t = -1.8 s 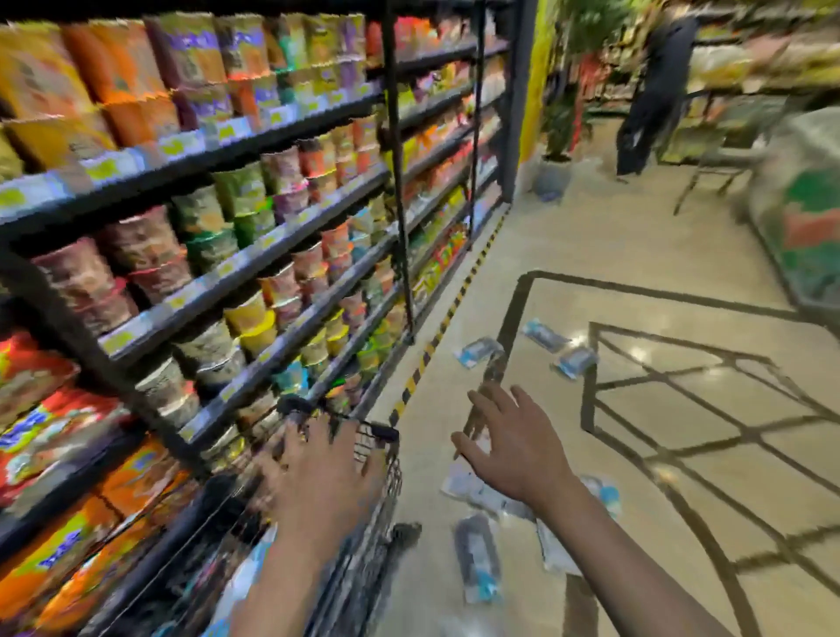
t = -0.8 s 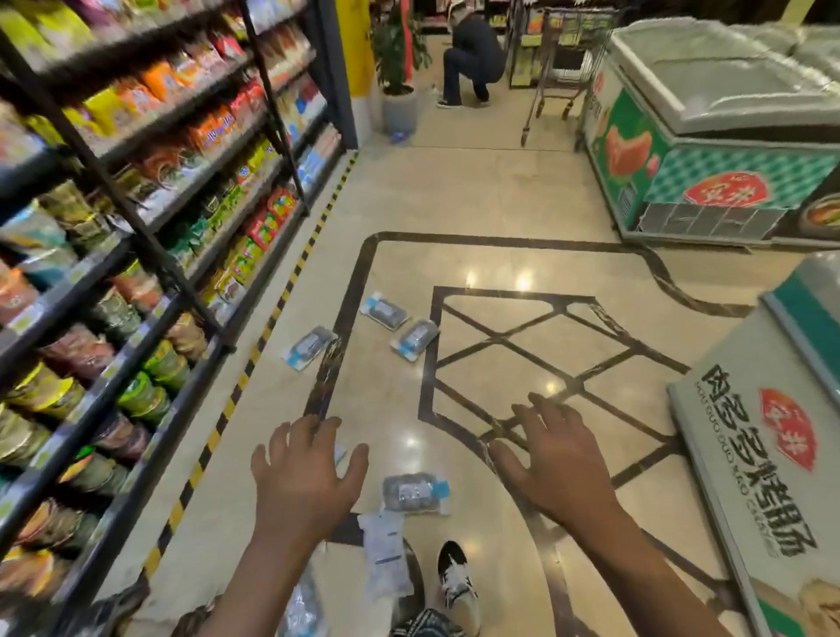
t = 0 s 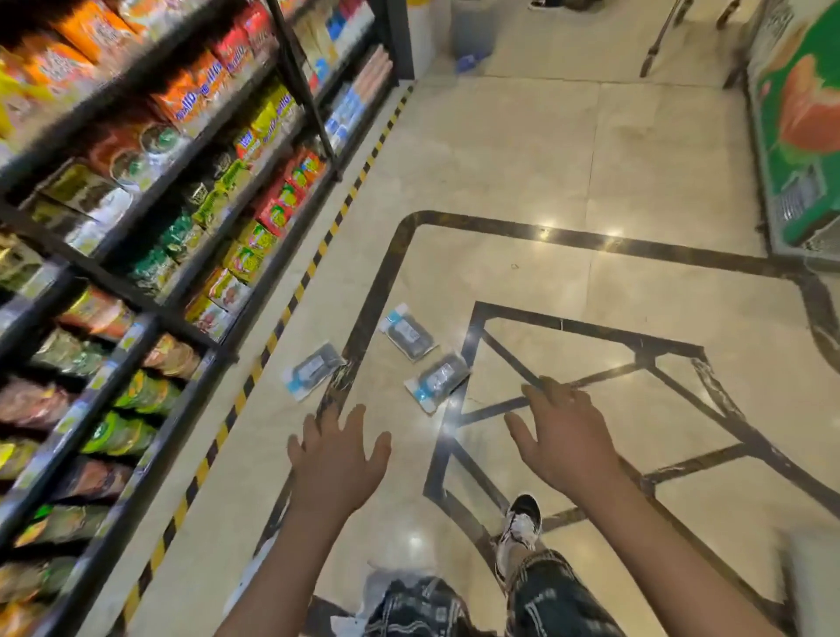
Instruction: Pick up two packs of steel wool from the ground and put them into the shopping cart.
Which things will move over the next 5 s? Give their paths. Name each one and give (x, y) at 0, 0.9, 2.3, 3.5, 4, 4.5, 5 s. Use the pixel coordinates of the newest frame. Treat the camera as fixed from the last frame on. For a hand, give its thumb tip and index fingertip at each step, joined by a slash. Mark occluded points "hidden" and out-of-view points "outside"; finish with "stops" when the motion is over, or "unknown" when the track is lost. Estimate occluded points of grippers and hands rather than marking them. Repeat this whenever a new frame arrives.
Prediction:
blue and white steel wool pack: (408, 334) (408, 334) (419, 366) outside hidden hidden outside
blue and white steel wool pack: (440, 381) (437, 380) (468, 355) outside hidden hidden outside
left hand: (383, 432)/(362, 408) (425, 364)/(414, 353) (432, 375)/(422, 372) outside unknown
right hand: (514, 420)/(531, 408) (448, 384)/(434, 373) (464, 366)/(477, 360) outside unknown

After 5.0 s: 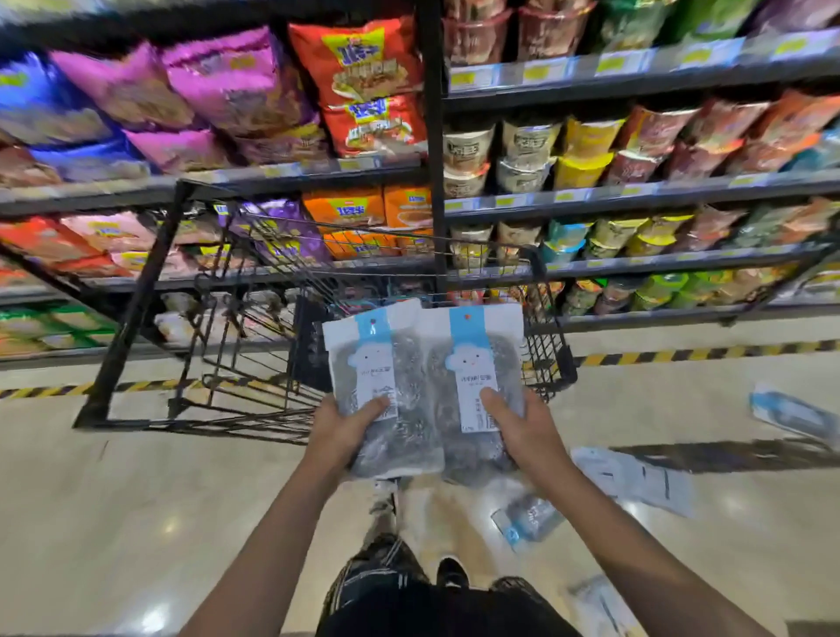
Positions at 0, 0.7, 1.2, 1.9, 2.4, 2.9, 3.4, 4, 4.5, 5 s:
blue and white steel wool pack: (382, 390) (406, 345) (410, 344) (385, 334) hidden hidden hidden hidden hidden hidden
blue and white steel wool pack: (474, 390) (457, 332) (463, 339) (454, 344) hidden hidden hidden hidden hidden hidden
left hand: (387, 406)/(370, 398) (418, 354)/(404, 366) (416, 369)/(403, 344) (448, 376)/(452, 348) outside outside outside outside outside (690, 488)/(660, 475)
right hand: (479, 385)/(487, 380) (456, 343)/(476, 350) (467, 368)/(473, 341) (560, 467)/(602, 463) outside outside outside outside outside (795, 442)/(799, 426)

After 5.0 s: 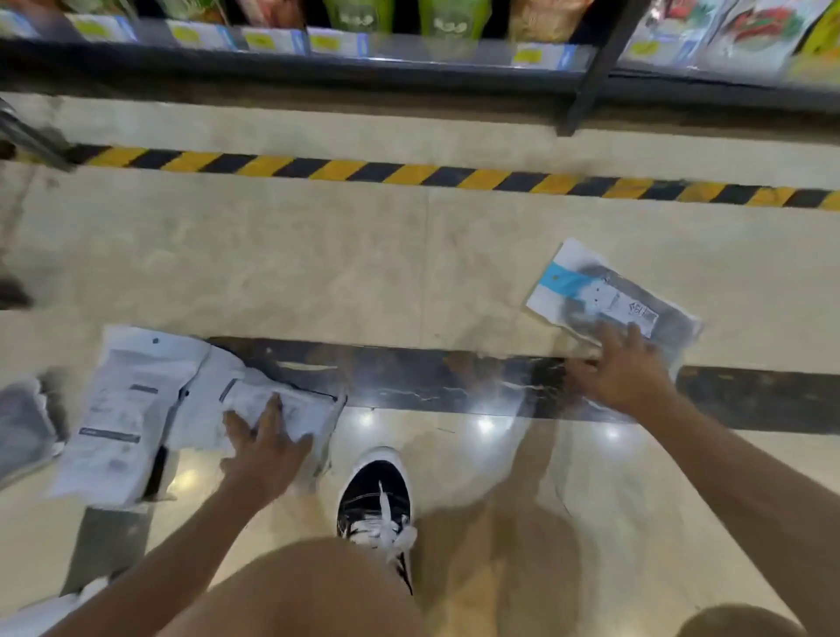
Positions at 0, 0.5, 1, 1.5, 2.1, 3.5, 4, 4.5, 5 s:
blue and white steel wool pack: (613, 309) (497, 370) (487, 383) (520, 375) hidden hidden hidden hidden hidden
blue and white steel wool pack: (260, 414) (347, 374) (347, 370) (342, 360) hidden hidden hidden hidden hidden
left hand: (311, 435)/(272, 400) (396, 406)/(331, 376) (334, 403)/(331, 372) (358, 389)/(328, 378) unknown
right hand: (567, 359)/(603, 329) (508, 375)/(540, 359) (487, 384)/(511, 388) (519, 379)/(548, 377) unknown

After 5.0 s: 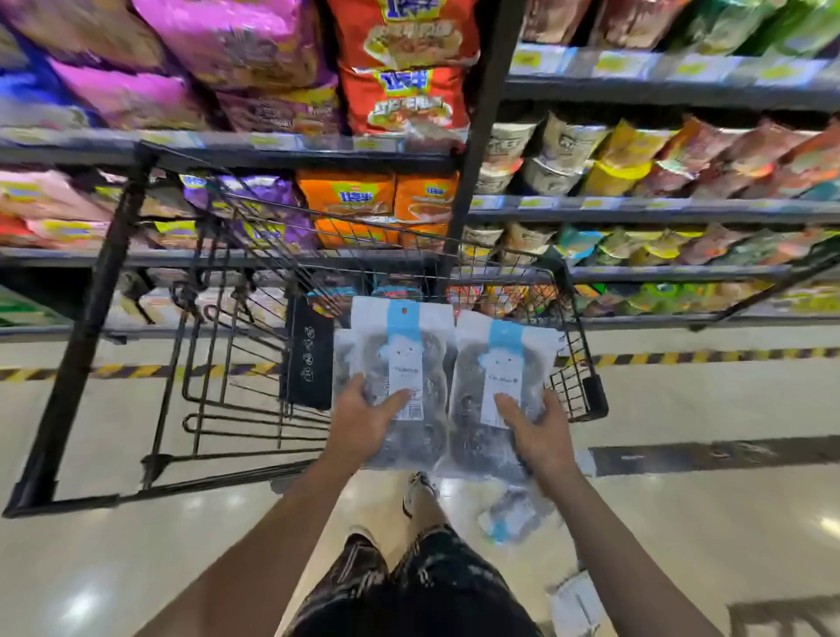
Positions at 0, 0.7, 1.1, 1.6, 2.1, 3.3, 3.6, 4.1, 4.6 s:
blue and white steel wool pack: (499, 398) (484, 359) (484, 362) stops
blue and white steel wool pack: (400, 381) (361, 372) (361, 372) (355, 375) stops
blue and white steel wool pack: (514, 515) (514, 515) (514, 515) (514, 515) (514, 515) (514, 515) (516, 515) (519, 535) (522, 533)
blue and white steel wool pack: (577, 607) (577, 607) (577, 607) (577, 607) (577, 607) (577, 607) (583, 604) (590, 590) (557, 579)
left hand: (407, 398)/(390, 393) (373, 374)/(337, 372) (375, 385)/(356, 354) (346, 348)/(347, 338) (467, 388)/(480, 345) (579, 578)/(573, 551) (521, 548)/(519, 511) (509, 532)/(518, 532) (522, 545)/(510, 536)
right hand: (497, 398)/(514, 394) (481, 362)/(508, 340) (482, 365)/(490, 343) (485, 380)/(498, 367) (684, 555)/(731, 527) outside (567, 620)/outside (577, 622)/(587, 622) (551, 601)/(565, 606)

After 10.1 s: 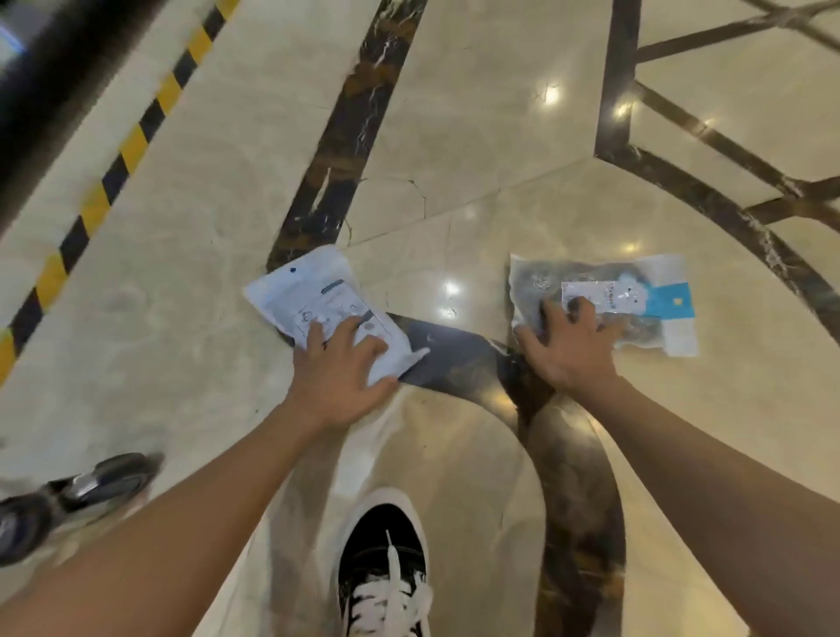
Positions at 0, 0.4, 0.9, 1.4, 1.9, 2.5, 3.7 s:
blue and white steel wool pack: (333, 315) (350, 338) (356, 380) hidden hidden hidden hidden
blue and white steel wool pack: (601, 302) (502, 347) (520, 404) hidden hidden hidden hidden
left hand: (398, 376)/(383, 352) (372, 409)/(359, 350) (329, 433)/(350, 373) unknown
right hand: (521, 324)/(543, 307) (520, 374)/(551, 348) (516, 440)/(532, 413) unknown

